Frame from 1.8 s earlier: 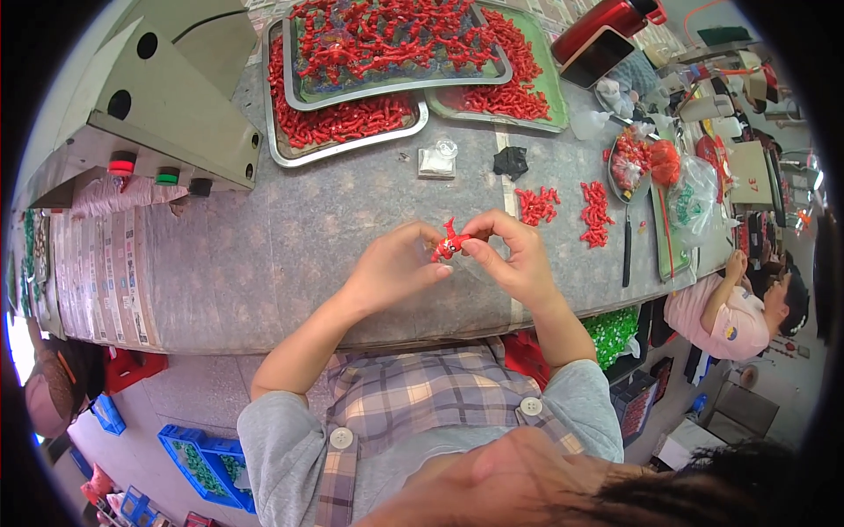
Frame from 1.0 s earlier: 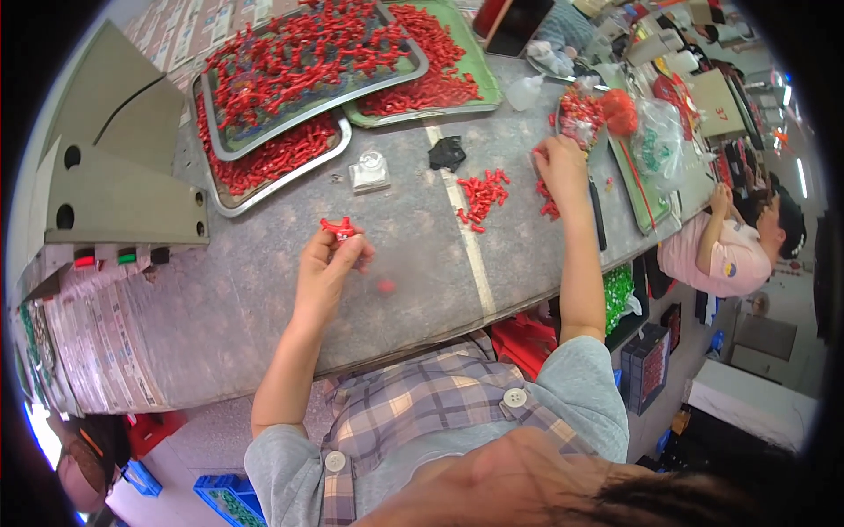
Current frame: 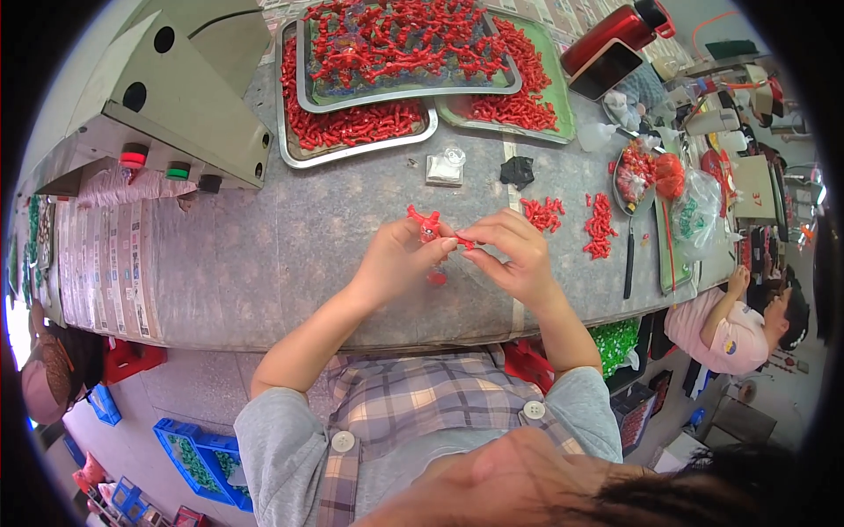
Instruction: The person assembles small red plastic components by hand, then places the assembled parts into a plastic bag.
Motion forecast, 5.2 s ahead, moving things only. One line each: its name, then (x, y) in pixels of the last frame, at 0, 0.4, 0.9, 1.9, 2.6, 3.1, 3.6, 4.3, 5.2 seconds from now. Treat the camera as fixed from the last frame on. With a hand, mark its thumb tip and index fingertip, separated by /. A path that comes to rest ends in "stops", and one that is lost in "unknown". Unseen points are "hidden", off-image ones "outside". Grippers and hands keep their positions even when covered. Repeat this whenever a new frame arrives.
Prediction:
red plastic figurine on clear base: (429, 227) (422, 219) (408, 199) (424, 222) (438, 244) (441, 249) (444, 250) (445, 278) (449, 273)
small red plastic limb: (464, 242) (459, 228) (456, 226) (449, 223) (458, 249) (460, 255) (460, 252) (457, 280) (461, 277)
left hand: (452, 239)/(453, 237) (443, 228)/(446, 228) (413, 200)/(422, 201) (432, 234)/(425, 213) (440, 253)/(435, 237) (443, 261)/(436, 246) (444, 259)/(436, 246) (447, 280)/(446, 269) (447, 272)/(450, 266)
right hand: (465, 251)/(466, 233) (468, 231)/(466, 216) (480, 163)/(476, 157) (447, 234)/(446, 220) (453, 258)/(454, 238) (456, 263)/(460, 251) (456, 261)/(457, 249) (458, 289)/(460, 274) (461, 283)/(468, 271)

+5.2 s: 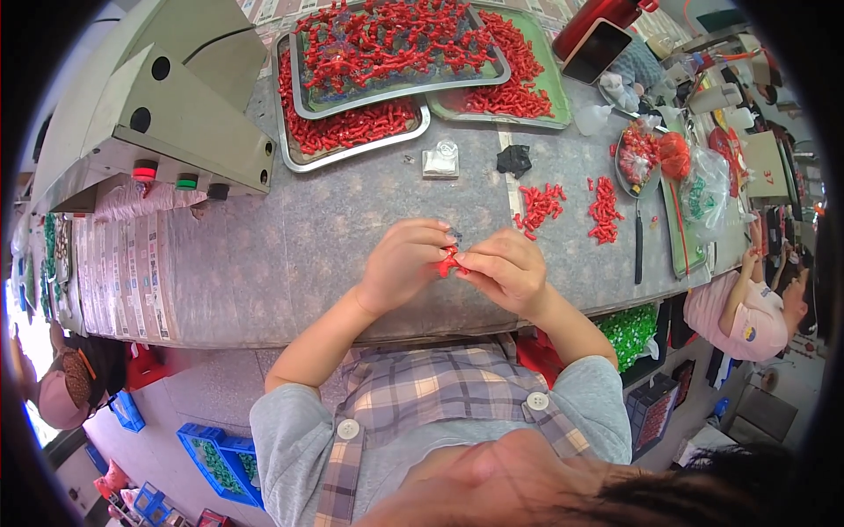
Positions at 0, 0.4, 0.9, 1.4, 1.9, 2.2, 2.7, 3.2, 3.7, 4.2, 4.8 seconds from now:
red plastic figurine on clear base: (447, 262) (448, 259) (448, 267) (453, 272) (435, 222) (378, 38) hidden hidden hidden hidden hidden
red plastic figurine on clear base: (440, 270) (440, 270) (440, 270) (440, 270) (440, 270) (440, 270) (440, 270) (437, 233) (440, 233) (441, 240) (423, 215)
small red plastic limb: (459, 266) (463, 265) (464, 272) (465, 276) (453, 224) hidden hidden hidden hidden hidden hidden
small red plastic limb: hidden hidden hidden hidden hidden hidden hidden hidden (460, 231) (463, 245) (459, 188)
left hand: (447, 262)/(448, 256) (452, 266)/(450, 253) (454, 271)/(451, 259) (455, 274)/(455, 263) (441, 231)/(439, 213) (386, 47)/(371, 37) (434, 231)/(430, 210) (451, 243)/(449, 235) (453, 241)/(444, 228) (452, 244)/(456, 252) (421, 202)/(446, 204)
right hand: (460, 272)/(464, 259) (461, 275)/(468, 260) (464, 279)/(469, 268) (466, 283)/(470, 273) (459, 237)/(464, 217) (501, 194)/(507, 166) (535, 191)/(537, 185) (511, 217)/(517, 210) (458, 224)/(453, 216) (468, 251)/(465, 237) (468, 153)/(462, 145)

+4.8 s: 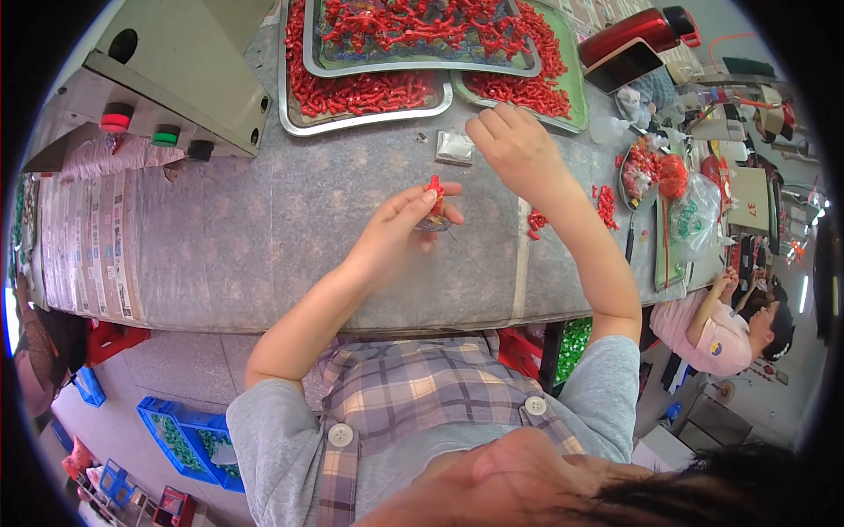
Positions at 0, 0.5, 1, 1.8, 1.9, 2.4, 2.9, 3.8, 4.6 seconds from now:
red plastic figurine on clear base: (434, 202) (432, 195) (452, 217) (460, 248) (461, 253) (461, 280) (456, 293) (453, 303) (449, 301)
small red plastic limb: (476, 178) (475, 134) (474, 208) (475, 250) (475, 254) (474, 274) (466, 293) (463, 304) (462, 295)
left hand: (436, 187)/(456, 192) (427, 181)/(440, 184) (446, 208)/(455, 206) (457, 252)/(464, 239) (459, 257)/(464, 247) (463, 271)/(467, 270) (452, 297)/(457, 285) (453, 304)/(455, 298) (453, 293)/(455, 290)
right hand: (487, 141)/(483, 133) (482, 131)/(485, 124) (479, 213)/(482, 202) (481, 255)/(492, 246) (483, 259)/(494, 250) (479, 279)/(492, 275) (477, 296)/(487, 293) (471, 311)/(482, 305) (463, 302)/(475, 299)

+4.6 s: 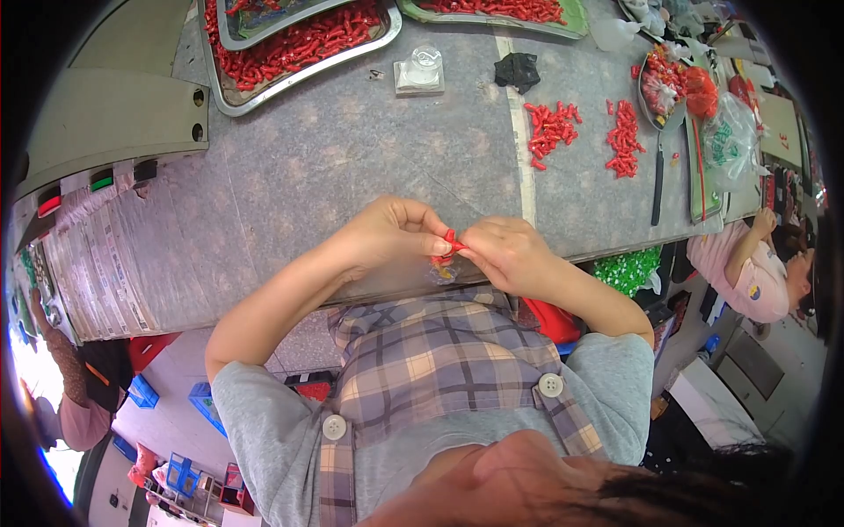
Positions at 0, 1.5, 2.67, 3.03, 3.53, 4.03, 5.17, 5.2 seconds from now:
red plastic figurine on clear base: (444, 254) (446, 263) (446, 262) (446, 262) (445, 260) hidden (456, 226) (455, 224)
small red plastic limb: (458, 246) (455, 265) (455, 263) (456, 263) (454, 262) hidden (469, 238) (469, 236)
left hand: (446, 245)/(450, 240) (441, 267)/(448, 256) stops

